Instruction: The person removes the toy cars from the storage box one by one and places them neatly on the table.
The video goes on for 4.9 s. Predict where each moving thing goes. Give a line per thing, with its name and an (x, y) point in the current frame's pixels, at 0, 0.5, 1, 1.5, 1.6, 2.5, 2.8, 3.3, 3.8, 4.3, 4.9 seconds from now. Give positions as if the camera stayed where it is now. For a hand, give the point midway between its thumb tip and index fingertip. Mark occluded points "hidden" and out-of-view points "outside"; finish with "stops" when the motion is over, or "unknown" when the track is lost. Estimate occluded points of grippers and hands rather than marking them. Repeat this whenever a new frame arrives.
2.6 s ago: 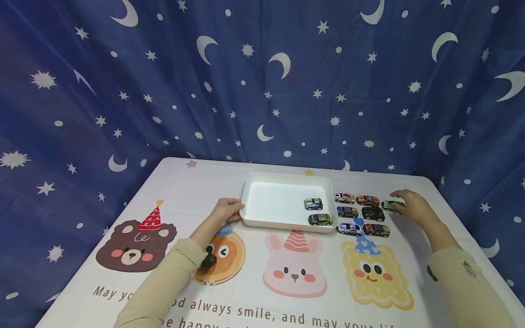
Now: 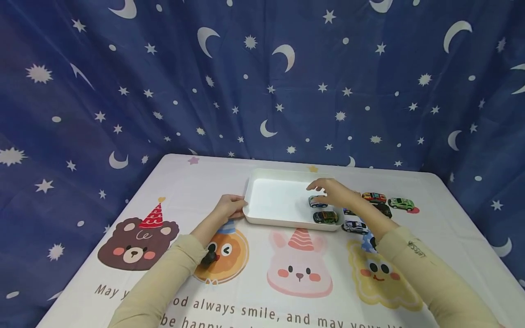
white, blue and green toy car: (317, 201) (317, 200) (317, 201) (318, 201) (319, 200) (320, 199) (323, 200) (333, 203) (348, 205) (365, 209) (391, 214)
right hand: (309, 195) (309, 200) (313, 201) (315, 202) (315, 201) (316, 201) (318, 202) (328, 204) (344, 206) (361, 209) (386, 214)

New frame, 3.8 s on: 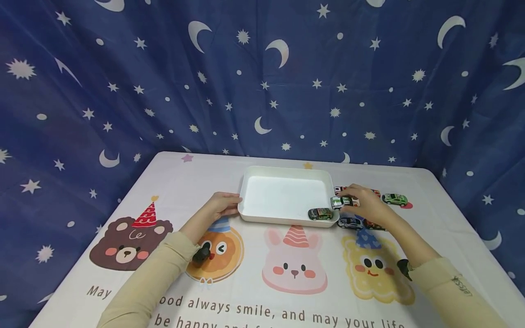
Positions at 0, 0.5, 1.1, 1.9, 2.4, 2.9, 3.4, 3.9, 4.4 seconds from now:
white, blue and green toy car: (343, 202) (360, 206) (384, 210) (400, 211) stops
right hand: (339, 203) (356, 205) (380, 210) (398, 210) (397, 210) (396, 212) (398, 211) (388, 205) (378, 201)

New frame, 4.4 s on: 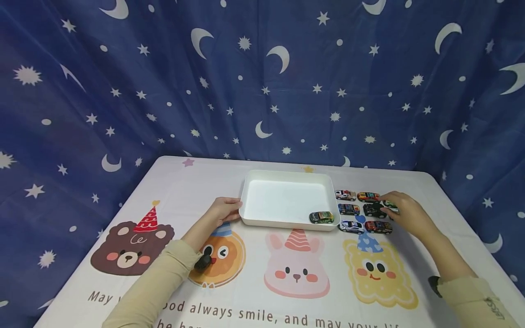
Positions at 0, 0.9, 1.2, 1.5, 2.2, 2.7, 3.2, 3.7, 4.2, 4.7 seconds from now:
right hand: (379, 204) (354, 199) (342, 202) (332, 202) (317, 210) (318, 218) (320, 219) (319, 219) (317, 216) (319, 214)

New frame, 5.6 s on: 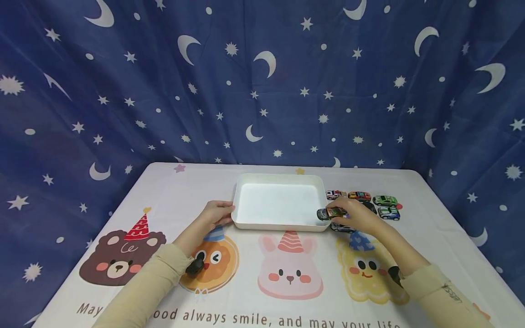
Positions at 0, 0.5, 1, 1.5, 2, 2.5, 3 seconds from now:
dark toy car with green and orange markings: (330, 213) (350, 219) (374, 222) (394, 225) stops
right hand: (329, 214) (350, 219) (374, 223) (392, 226) (397, 227) stops

